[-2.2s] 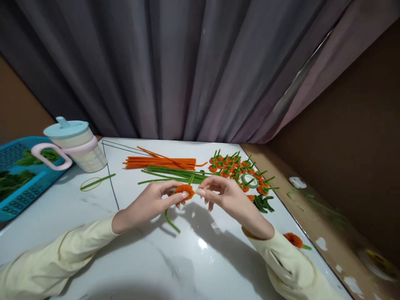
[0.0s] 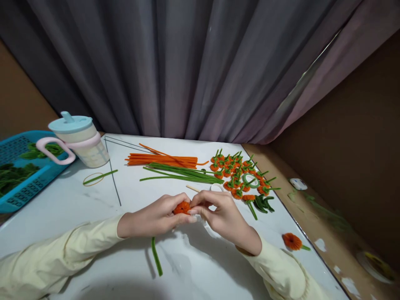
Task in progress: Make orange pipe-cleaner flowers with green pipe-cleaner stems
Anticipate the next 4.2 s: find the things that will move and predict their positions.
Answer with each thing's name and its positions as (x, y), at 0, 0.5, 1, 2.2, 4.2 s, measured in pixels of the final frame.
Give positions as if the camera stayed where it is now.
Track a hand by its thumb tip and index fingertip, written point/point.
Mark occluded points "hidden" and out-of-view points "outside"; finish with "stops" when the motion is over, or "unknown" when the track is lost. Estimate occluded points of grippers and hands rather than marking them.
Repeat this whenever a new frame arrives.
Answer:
orange pipe-cleaner flower with long green stem: (182, 208) (179, 204) (179, 208) (178, 206) (150, 220)
left hand: (196, 218)/(183, 217) (187, 200)/(183, 210) (189, 209)/(181, 211) (186, 226)/(180, 215) (65, 130)/(43, 140)
right hand: (190, 206)/(192, 213) (186, 214)/(191, 213) (179, 223)/(185, 215) (182, 217)/(183, 221) (209, 177)/(206, 179)

